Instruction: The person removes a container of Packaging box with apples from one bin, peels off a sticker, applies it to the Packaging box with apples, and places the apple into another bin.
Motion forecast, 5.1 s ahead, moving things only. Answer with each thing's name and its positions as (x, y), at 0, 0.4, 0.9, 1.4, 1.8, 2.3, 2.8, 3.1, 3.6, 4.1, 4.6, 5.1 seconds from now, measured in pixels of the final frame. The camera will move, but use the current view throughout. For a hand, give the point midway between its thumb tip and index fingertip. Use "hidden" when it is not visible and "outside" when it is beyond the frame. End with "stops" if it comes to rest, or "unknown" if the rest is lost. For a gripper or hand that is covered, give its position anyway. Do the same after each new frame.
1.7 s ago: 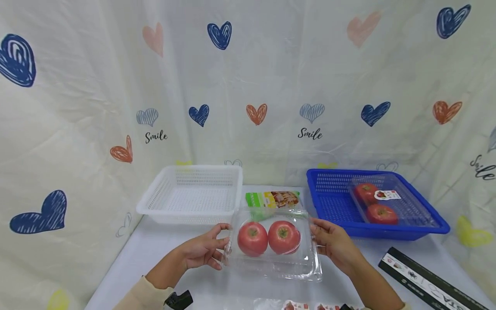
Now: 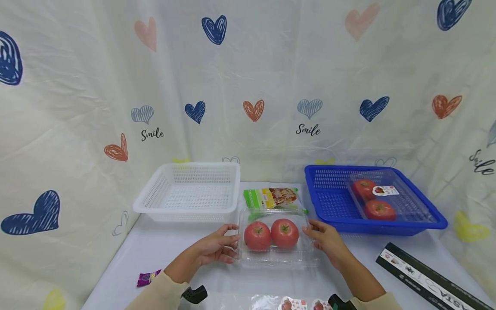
white sticker backing strip: (271, 302) (271, 302) (271, 302) (272, 304) (271, 303) (269, 307) (261, 300) (260, 298) (261, 297) (261, 296) (264, 298) (268, 302)
apple label sticker: (293, 304) (293, 304) (293, 304) (293, 304) (283, 304) (283, 309) (279, 303) (279, 305) (278, 304) (278, 305) (278, 303) (286, 296)
left hand: (245, 233) (242, 239) (244, 287) (269, 305) (269, 301) (275, 296) (277, 285) (276, 284) (278, 284) (277, 283) (270, 287) (264, 295)
right hand: (313, 225) (320, 231) (334, 280) (334, 303) (328, 303) (308, 309) (279, 303) (276, 301) (277, 299) (276, 299) (285, 303) (299, 294)

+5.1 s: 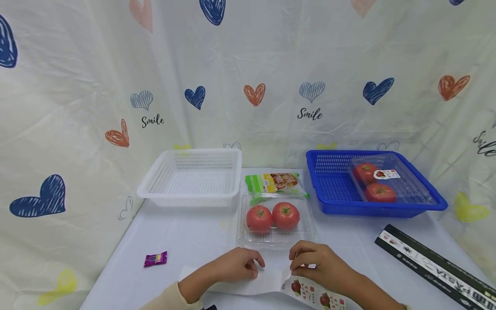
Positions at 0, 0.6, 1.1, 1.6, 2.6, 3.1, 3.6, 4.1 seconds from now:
apple label sticker: (286, 275) (287, 260) (282, 227) (278, 215) stops
left hand: (266, 275) (256, 272) (247, 229) (249, 221) stops
right hand: (299, 274) (299, 251) (292, 220) (282, 210) (279, 213) (277, 215) (273, 209) (283, 201)

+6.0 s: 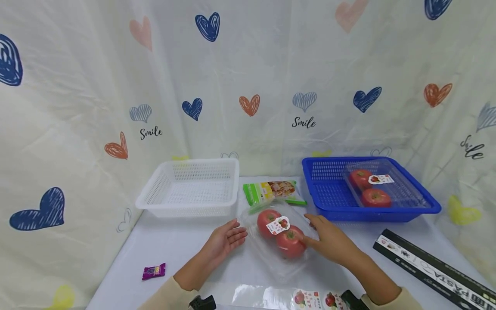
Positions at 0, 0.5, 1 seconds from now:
left hand: (245, 223) (260, 228) (266, 236)
right hand: (309, 227) (309, 239) (319, 229)

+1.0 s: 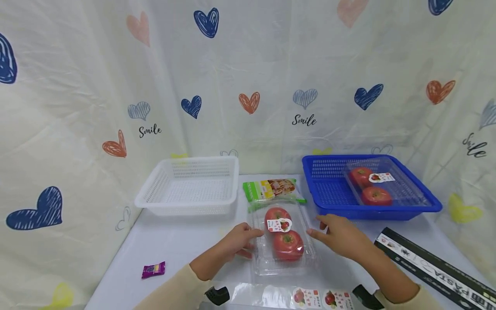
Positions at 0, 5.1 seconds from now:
clear plastic box with two apples: (282, 238) (340, 181)
apple label sticker: (279, 225) (338, 172)

